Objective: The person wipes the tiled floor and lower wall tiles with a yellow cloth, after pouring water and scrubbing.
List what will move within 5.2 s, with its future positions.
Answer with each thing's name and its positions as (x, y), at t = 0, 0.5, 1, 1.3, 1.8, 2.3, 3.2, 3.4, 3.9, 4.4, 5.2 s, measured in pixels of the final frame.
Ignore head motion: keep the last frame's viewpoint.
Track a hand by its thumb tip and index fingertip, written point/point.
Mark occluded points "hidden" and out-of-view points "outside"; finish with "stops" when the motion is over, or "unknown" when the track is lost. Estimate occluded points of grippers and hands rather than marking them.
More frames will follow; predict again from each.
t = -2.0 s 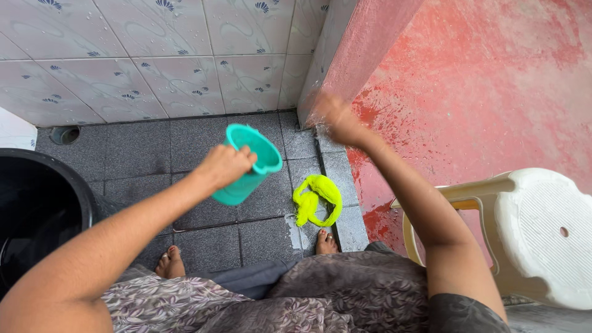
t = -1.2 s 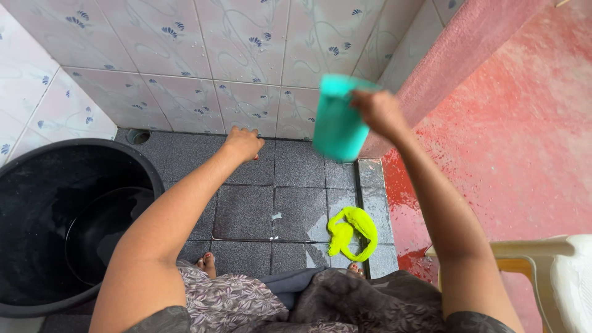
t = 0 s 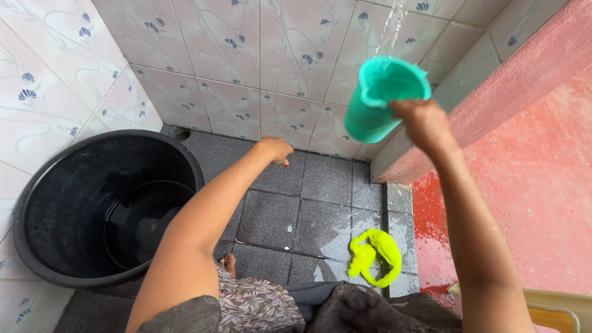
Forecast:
teal plastic mug: (383, 99) (409, 277) (355, 167) (371, 215) (326, 140) (139, 171) (144, 215) stops
neon yellow mesh cloth: (375, 257) (375, 257) (375, 257) (375, 257) (375, 257) (375, 257) (375, 257) (366, 253) (298, 216) (301, 176) (335, 224)
left hand: (285, 166)/(287, 155) (277, 170)/(280, 158) (285, 167)/(284, 157) (257, 156)/(261, 154) (296, 119)/(303, 115) (128, 141)/(122, 132) (264, 199)/(262, 195) (267, 208)/(268, 208) (255, 236)/(273, 207) (268, 240)/(274, 206) (268, 238)/(275, 205)
right hand: (405, 112)/(390, 106) (397, 246)/(386, 242) (376, 141)/(352, 139) (372, 193)/(360, 194) (360, 132)/(357, 122) (389, 150)/(386, 141) (373, 261)/(375, 237) (354, 277)/(356, 248) (298, 231)/(296, 215) (286, 186)/(297, 175) (318, 228)/(328, 216)

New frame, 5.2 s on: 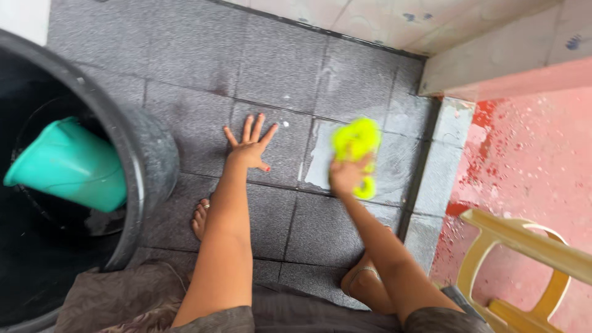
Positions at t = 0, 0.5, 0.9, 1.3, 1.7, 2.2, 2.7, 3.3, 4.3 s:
neon yellow mesh cloth: (356, 150) (408, 136) (388, 144) (345, 126) (336, 140) (336, 140) (336, 140) (313, 187) (200, 64)
left hand: (269, 173)/(276, 126) (269, 171)/(275, 126) (270, 171)/(275, 126) (270, 172)/(275, 127) (269, 171)/(276, 126) (270, 171)/(274, 127) (324, 163)/(349, 124) (316, 210)/(323, 208) (233, 84)/(207, 62)
right hand: (334, 156)/(349, 141) (387, 137)/(405, 128) (373, 147)/(392, 138) (334, 142)/(344, 122) (404, 162)/(424, 151) (381, 173)/(395, 160) stops

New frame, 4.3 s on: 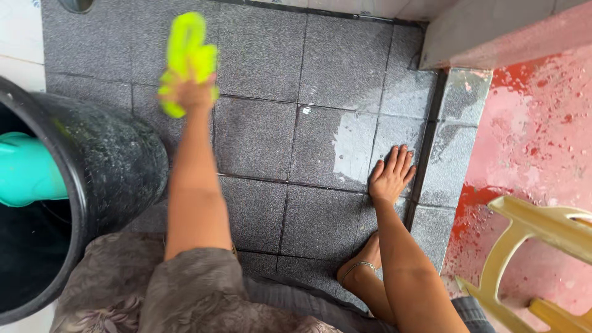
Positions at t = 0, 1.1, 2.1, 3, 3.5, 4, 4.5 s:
neon yellow mesh cloth: (190, 61) (160, 88) (239, 81) (173, 79) (357, 149) (262, 105) (374, 134)
left hand: (217, 78)/(189, 58) (189, 89)/(162, 79) (267, 98)/(250, 74) (204, 76)/(171, 72) (337, 169)/(355, 152) (249, 131)/(255, 110) (361, 150)/(377, 127)

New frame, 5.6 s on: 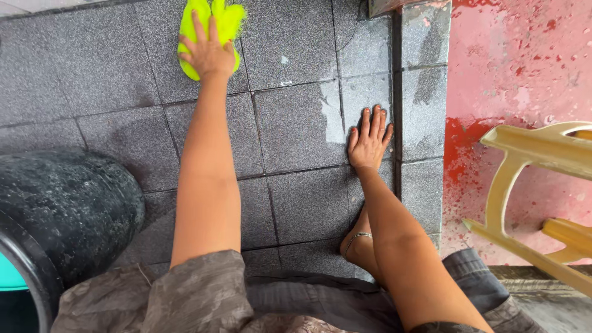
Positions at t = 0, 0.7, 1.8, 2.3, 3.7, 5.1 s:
neon yellow mesh cloth: (211, 35) (187, 66) (150, 110) (248, 25) (163, 99) (139, 75)
left hand: (237, 45)/(219, 16) (216, 87)/(192, 66) (183, 108)/(148, 105) (257, 63)/(239, 37) (190, 108)/(159, 106) (176, 84)/(145, 73)
right hand: (355, 128)/(368, 109) (347, 121)/(367, 105) (334, 111)/(355, 93) stops

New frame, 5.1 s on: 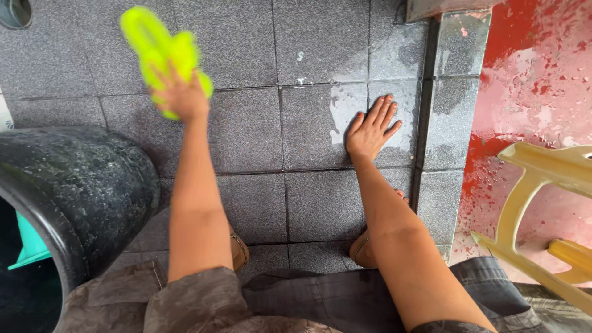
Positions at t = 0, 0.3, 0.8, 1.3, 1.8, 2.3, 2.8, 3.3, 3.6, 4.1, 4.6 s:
neon yellow mesh cloth: (166, 59) (254, 48) (219, 29) (257, 38) (175, 61) (323, 105) (203, 70) (336, 108) (327, 110) (327, 110) (370, 112)
left hand: (203, 71)/(173, 57) (281, 68)/(256, 50) (242, 54)/(214, 33) (270, 57)/(247, 41) (202, 78)/(176, 65) (315, 131)/(315, 105) (234, 78)/(206, 63) (324, 129)/(327, 103) (265, 120)/(249, 95) stops
right hand: (362, 113)/(384, 97) (362, 113)/(385, 98) (362, 113)/(383, 97) (362, 113)/(384, 96) (362, 111)/(383, 95) (361, 112)/(382, 96) (362, 112)/(384, 96) (361, 117)/(384, 96) (361, 117)/(384, 96) (352, 100)/(382, 93) (346, 117)/(353, 95)

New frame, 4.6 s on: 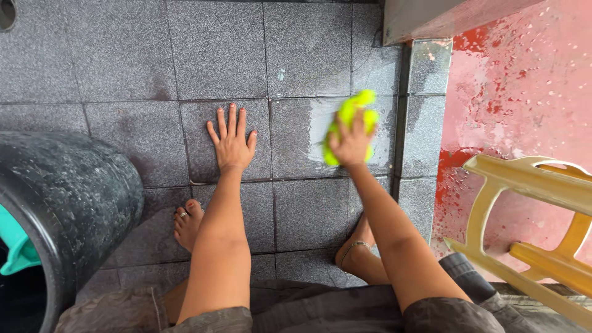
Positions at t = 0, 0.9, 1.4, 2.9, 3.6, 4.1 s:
neon yellow mesh cloth: (352, 126) (317, 164) (406, 95) (311, 47) (304, 63) (390, 97)
left hand: (254, 132)/(242, 109) (276, 139)/(275, 127) (247, 104)/(243, 81) (282, 107)/outside (313, 111)/outside (404, 160)/outside
right hand: (330, 130)/(336, 110) (301, 172)/(292, 160) (389, 91)/(371, 60) (440, 60)/outside (342, 126)/outside (458, 111)/outside

